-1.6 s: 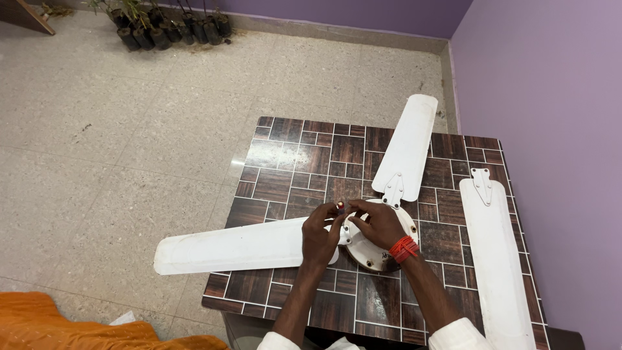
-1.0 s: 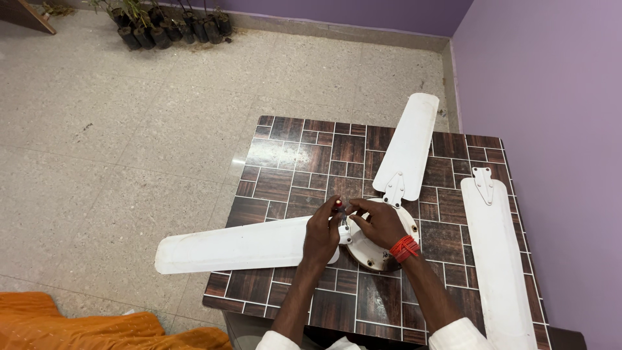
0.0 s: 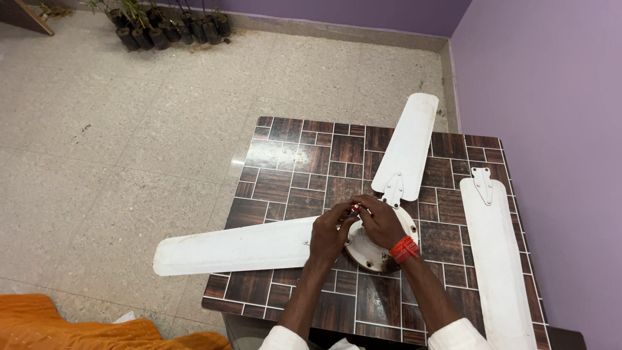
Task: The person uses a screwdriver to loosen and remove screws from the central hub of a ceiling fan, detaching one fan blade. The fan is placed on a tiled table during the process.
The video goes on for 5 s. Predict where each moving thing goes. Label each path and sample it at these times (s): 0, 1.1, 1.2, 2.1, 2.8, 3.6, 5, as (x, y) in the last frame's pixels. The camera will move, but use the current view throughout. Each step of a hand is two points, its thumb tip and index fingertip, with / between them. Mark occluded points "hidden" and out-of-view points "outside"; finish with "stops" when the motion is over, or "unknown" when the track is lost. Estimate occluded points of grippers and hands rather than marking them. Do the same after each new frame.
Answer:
right hand: (359, 207)/(351, 198) (346, 218)/(347, 211) (346, 217)/(348, 209) (347, 220)/(349, 212) (349, 224)/(349, 209) (349, 223)/(347, 208) (349, 223)/(350, 202)

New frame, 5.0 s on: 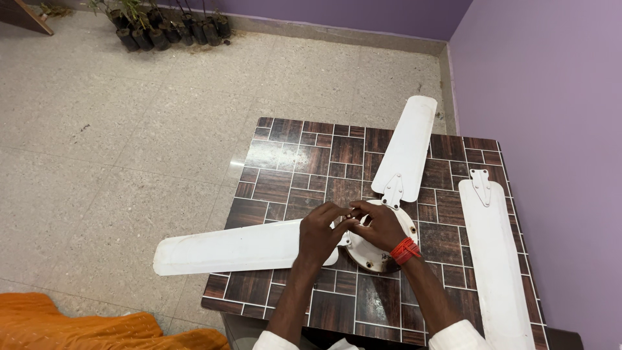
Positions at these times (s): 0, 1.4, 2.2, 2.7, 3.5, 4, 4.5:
small red-tipped screwdriver: (347, 217) (347, 216) (357, 209) stops
left hand: (354, 221)/(349, 212) (346, 215)/(348, 206) (342, 234)/(343, 227) (345, 231)/(343, 224) stops
right hand: (348, 226)/(349, 205) (350, 224)/(346, 209) (352, 215)/(349, 211) stops

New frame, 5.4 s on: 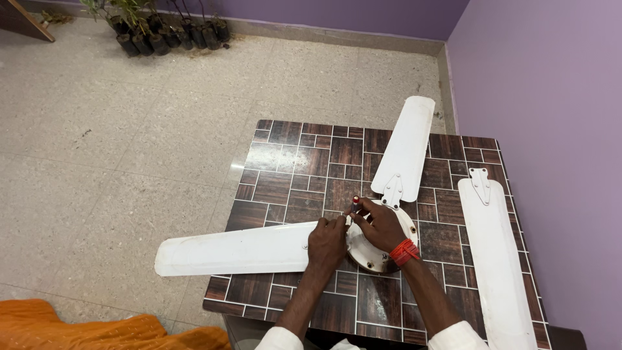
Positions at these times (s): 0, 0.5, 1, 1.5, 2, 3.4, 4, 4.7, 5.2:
left hand: (347, 229)/(342, 225) (334, 226)/(333, 223) (327, 226)/(328, 224) (315, 223)/(317, 219) (307, 214)/(305, 213) (304, 260)/(303, 256) (301, 270)/(301, 264) (303, 270)/(303, 262) (301, 267)/(300, 256)

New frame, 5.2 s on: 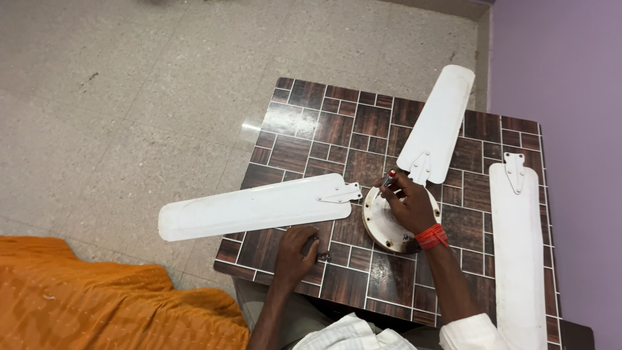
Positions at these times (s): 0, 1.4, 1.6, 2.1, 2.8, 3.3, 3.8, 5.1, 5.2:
small red-tipped screwdriver: (388, 182) (454, 224) (447, 223) (439, 223) (441, 223) (448, 225) (475, 224) (399, 169) (399, 170)
left hand: (316, 243)/(315, 231) (313, 242)/(308, 223) (312, 242)/(308, 223) (316, 241)/(312, 225) (372, 198)/(368, 185) (377, 205)/(369, 187) (383, 210)/(370, 186) stops
right hand: (380, 187)/(378, 183) (443, 225)/(439, 229) (438, 224)/(438, 227) (432, 223)/(434, 224) (433, 223)/(434, 228) (440, 223)/(437, 226) (462, 220)/(456, 225) (389, 174)/(393, 166) (389, 174)/(396, 161)

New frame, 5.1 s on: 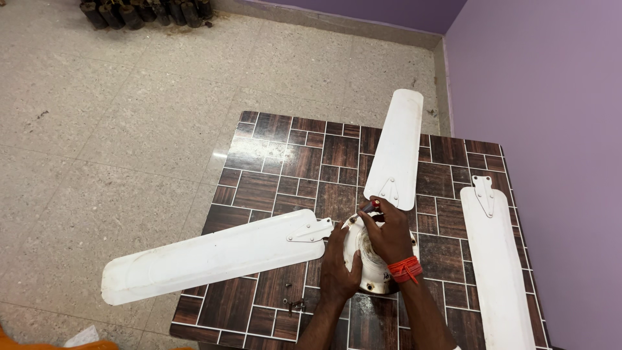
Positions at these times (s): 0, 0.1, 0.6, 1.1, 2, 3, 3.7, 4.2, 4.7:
small red-tipped screwdriver: (370, 207) (370, 208) (367, 207) (365, 206) (360, 205) (358, 212) (352, 207) (349, 207) (352, 202)
left hand: (358, 254)/(345, 227) (358, 254)/(344, 227) (357, 253)/(343, 226) (358, 254)/(342, 228) (351, 215)/(351, 203) (353, 220)/(351, 207) (348, 215)/(351, 209) (350, 215)/(351, 203) (352, 202)/(355, 191)
right hand: (360, 212)/(363, 203) (360, 213)/(367, 198) (358, 210)/(363, 192) (354, 203)/(356, 191) (352, 205)/(354, 193) (343, 213)/(353, 206) (344, 211)/(352, 203) (348, 212)/(353, 202) (354, 210)/(358, 197)

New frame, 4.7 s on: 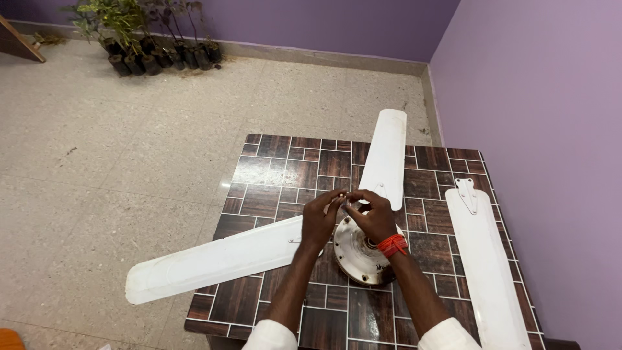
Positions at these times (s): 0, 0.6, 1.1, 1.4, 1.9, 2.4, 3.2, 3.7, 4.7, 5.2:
small red-tipped screwdriver: (343, 200) (345, 201) (352, 208) (354, 203) (355, 199) (356, 202) (363, 206) (349, 199) (350, 205) (358, 206)
left hand: (342, 200)/(344, 191) (347, 197)/(346, 191) (356, 207)/(354, 198) (355, 203)/(358, 195) (353, 203)/(360, 189) (363, 206)/(362, 188) (367, 205)/(363, 191) (351, 203)/(353, 187) (355, 213)/(351, 206) (352, 214)/(360, 210)
right hand: (346, 207)/(348, 196) (367, 242)/(376, 223) (368, 245)/(377, 227) (368, 243)/(374, 236) stops

